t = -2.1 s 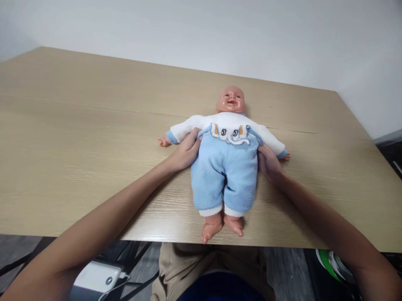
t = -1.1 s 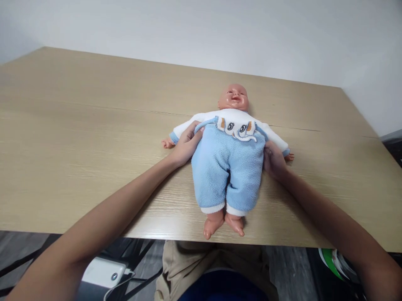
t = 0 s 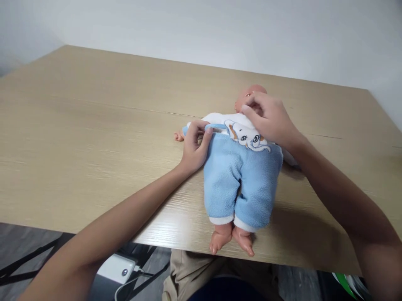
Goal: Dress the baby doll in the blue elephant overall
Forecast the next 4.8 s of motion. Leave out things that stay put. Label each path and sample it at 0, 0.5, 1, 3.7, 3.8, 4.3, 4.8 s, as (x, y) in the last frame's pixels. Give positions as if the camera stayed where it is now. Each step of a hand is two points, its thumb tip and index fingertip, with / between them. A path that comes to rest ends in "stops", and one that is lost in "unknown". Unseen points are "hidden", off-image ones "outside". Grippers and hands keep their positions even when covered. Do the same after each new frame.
left hand: (211, 128)/(211, 129) (211, 131)/(212, 135) (214, 145)/(215, 138) unknown
right hand: (239, 109)/(245, 112) (204, 126)/(206, 122) (232, 118)/(219, 111) (239, 122)/(249, 127) (241, 124)/(252, 129) (242, 129)/(249, 124) (249, 129)/(253, 124)

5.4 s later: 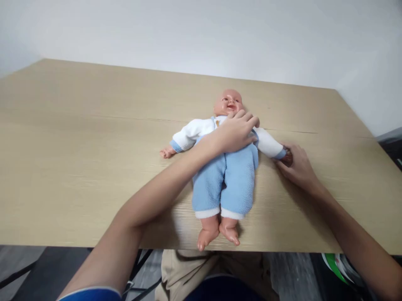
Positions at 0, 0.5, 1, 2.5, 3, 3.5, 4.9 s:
left hand: (255, 137)/(255, 130) (264, 136)/(262, 133) (260, 136)/(262, 136) (243, 122)/(238, 123) (240, 120)/(237, 120) (242, 124)/(241, 120) (247, 126)/(248, 123)
right hand: (274, 159)/(276, 147) (274, 128)/(279, 121) (264, 131)/(253, 135) unknown

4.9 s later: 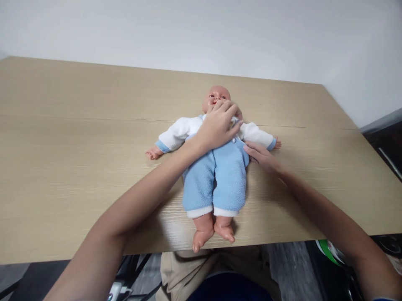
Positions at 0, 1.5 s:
left hand: (239, 123)/(240, 120) (258, 142)/(259, 131)
right hand: (241, 147)/(246, 154) (264, 150)/(267, 136)

